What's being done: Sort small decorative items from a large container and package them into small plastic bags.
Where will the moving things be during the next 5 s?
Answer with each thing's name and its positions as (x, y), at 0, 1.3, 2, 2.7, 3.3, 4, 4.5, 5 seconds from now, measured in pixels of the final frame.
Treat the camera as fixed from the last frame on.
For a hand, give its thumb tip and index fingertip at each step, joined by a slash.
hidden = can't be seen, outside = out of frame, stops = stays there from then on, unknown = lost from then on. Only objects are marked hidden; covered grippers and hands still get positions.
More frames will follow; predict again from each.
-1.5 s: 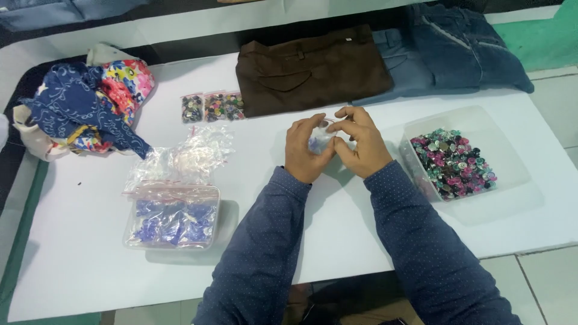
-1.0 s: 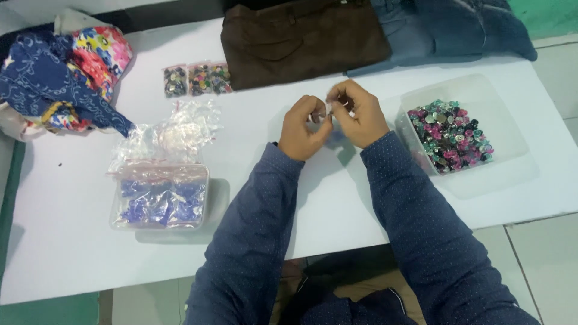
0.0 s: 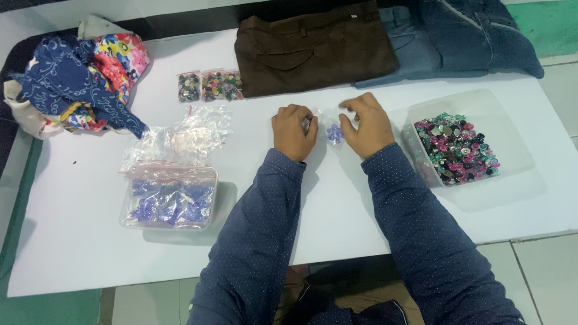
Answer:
small clear bag of blue buttons: (331, 130) (325, 129) (305, 156) (175, 215) (162, 219) hidden hidden hidden
left hand: (313, 119)/(311, 119) (308, 123)/(308, 106) (280, 151)/(283, 145) (163, 236)/(150, 221) (157, 231)/(143, 211) (204, 223)/(200, 205) (319, 184)/(318, 169) (361, 179)/(358, 163)
right hand: (345, 116)/(342, 106) (324, 129)/(325, 111) (316, 147)/(314, 146) (170, 185)/(161, 172) (154, 237)/(148, 202) (234, 183)/(225, 148) (368, 174)/(376, 142) (402, 210)/(399, 194)

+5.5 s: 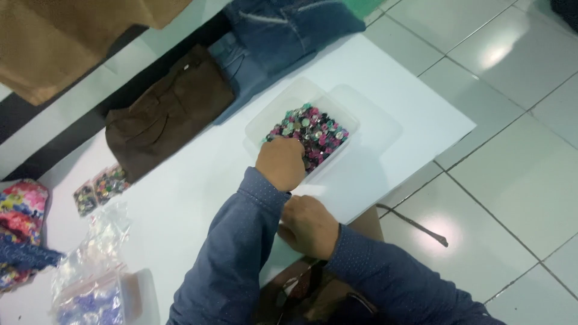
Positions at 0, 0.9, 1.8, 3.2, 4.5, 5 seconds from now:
left hand: (296, 159)/(297, 157) (248, 152)/(263, 132) (240, 148)/(257, 133) (250, 147)/(261, 135) (243, 148)/(256, 130) (246, 147)/(262, 146)
right hand: (279, 228)/(285, 227) (293, 151)/(283, 156) (302, 137)/(291, 141) (313, 155)/(310, 160) (284, 149)/(280, 139) (296, 159)/(314, 167)

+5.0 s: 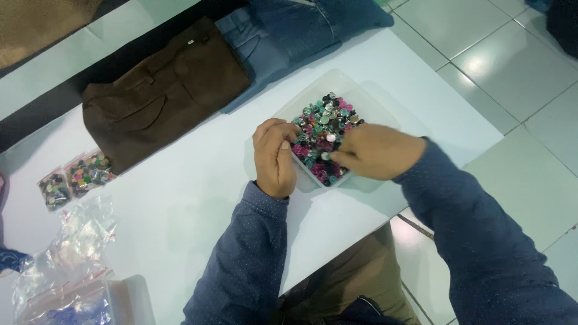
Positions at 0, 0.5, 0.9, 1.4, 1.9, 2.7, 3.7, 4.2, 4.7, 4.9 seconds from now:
clear tub of multicolored buttons: (331, 130) (330, 130) (331, 130) (345, 127) (342, 127) (327, 131) stops
left hand: (283, 141)/(297, 142) (283, 141)/(296, 144) (288, 142)/(300, 141) (338, 127)/(336, 114) (315, 133)/(319, 125) (300, 134)/(308, 106) (312, 128)/(316, 113) (313, 119)/(320, 108) (298, 126)/(300, 119) (300, 126)/(302, 120)
right hand: (334, 158)/(349, 167) (358, 101)/(340, 94) (363, 81)/(347, 83) (377, 74)/(351, 92) (361, 84)/(345, 91) (341, 132)/(327, 114) (329, 118)/(319, 99) (324, 120)/(316, 115) (339, 139)/(321, 128) (338, 122)/(318, 110)

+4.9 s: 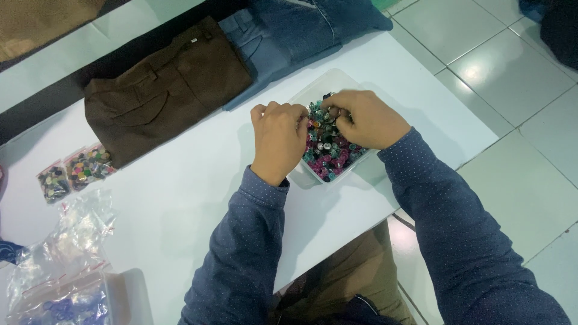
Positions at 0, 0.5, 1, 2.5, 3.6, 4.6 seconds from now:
right hand: (340, 118)/(321, 106) (341, 127)/(325, 116) (343, 120)/(311, 105) (337, 123)/(321, 120) (338, 118)/(321, 108) (330, 146)/(319, 146)

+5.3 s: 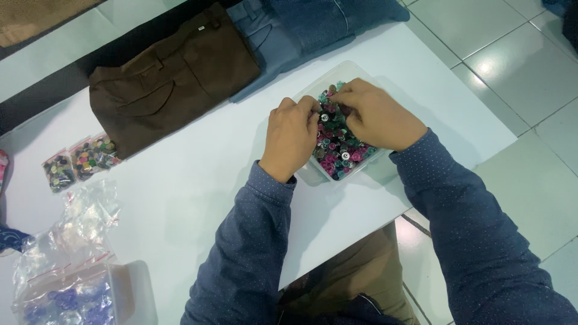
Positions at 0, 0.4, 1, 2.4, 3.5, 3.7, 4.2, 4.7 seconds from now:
left hand: (314, 117)/(318, 111) (314, 117)/(319, 110) (314, 117)/(318, 111) (315, 116)/(316, 110) (293, 114)/(314, 105) (288, 114)/(310, 101) (279, 127)/(292, 97) (268, 150)/(279, 123)
right hand: (350, 115)/(333, 100) (340, 124)/(327, 118) (330, 153)/(352, 169) (338, 125)/(324, 93) (339, 137)/(327, 124) (332, 152)/(325, 125) (337, 136)/(329, 121) (349, 144)/(337, 131)

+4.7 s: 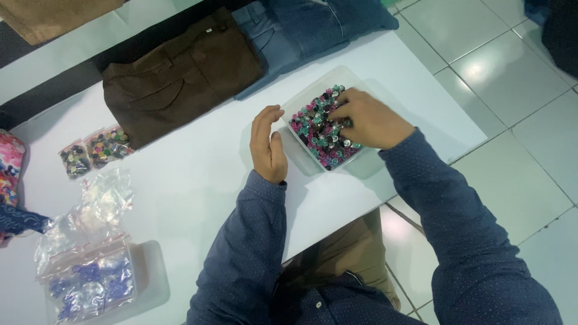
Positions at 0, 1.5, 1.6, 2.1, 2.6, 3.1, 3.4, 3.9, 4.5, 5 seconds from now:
small teal button: hidden hidden hidden hidden hidden hidden (265, 150) (220, 172) (222, 167) (222, 167)
small teal button: hidden (331, 128) (332, 128) (323, 130) (313, 132) (303, 134) (270, 147) (223, 168) (230, 167) (230, 167)
left hand: (272, 134)/(282, 111) (329, 129)/(333, 120) (330, 128)/(331, 117) (322, 130)/(324, 124) (316, 131)/(319, 125) (299, 137)/(299, 130) (262, 152)/(261, 147) (217, 176)/(216, 171) (215, 182)/(209, 168) (239, 218)/(243, 212)
right hand: (343, 132)/(333, 120) (336, 126)/(331, 122) (337, 123)/(330, 122) (349, 138)/(348, 130) (341, 125)/(333, 119) (304, 132)/(293, 124) (265, 146)/(259, 142) (220, 170)/(215, 166) (231, 173)/(224, 160) (276, 203)/(278, 204)

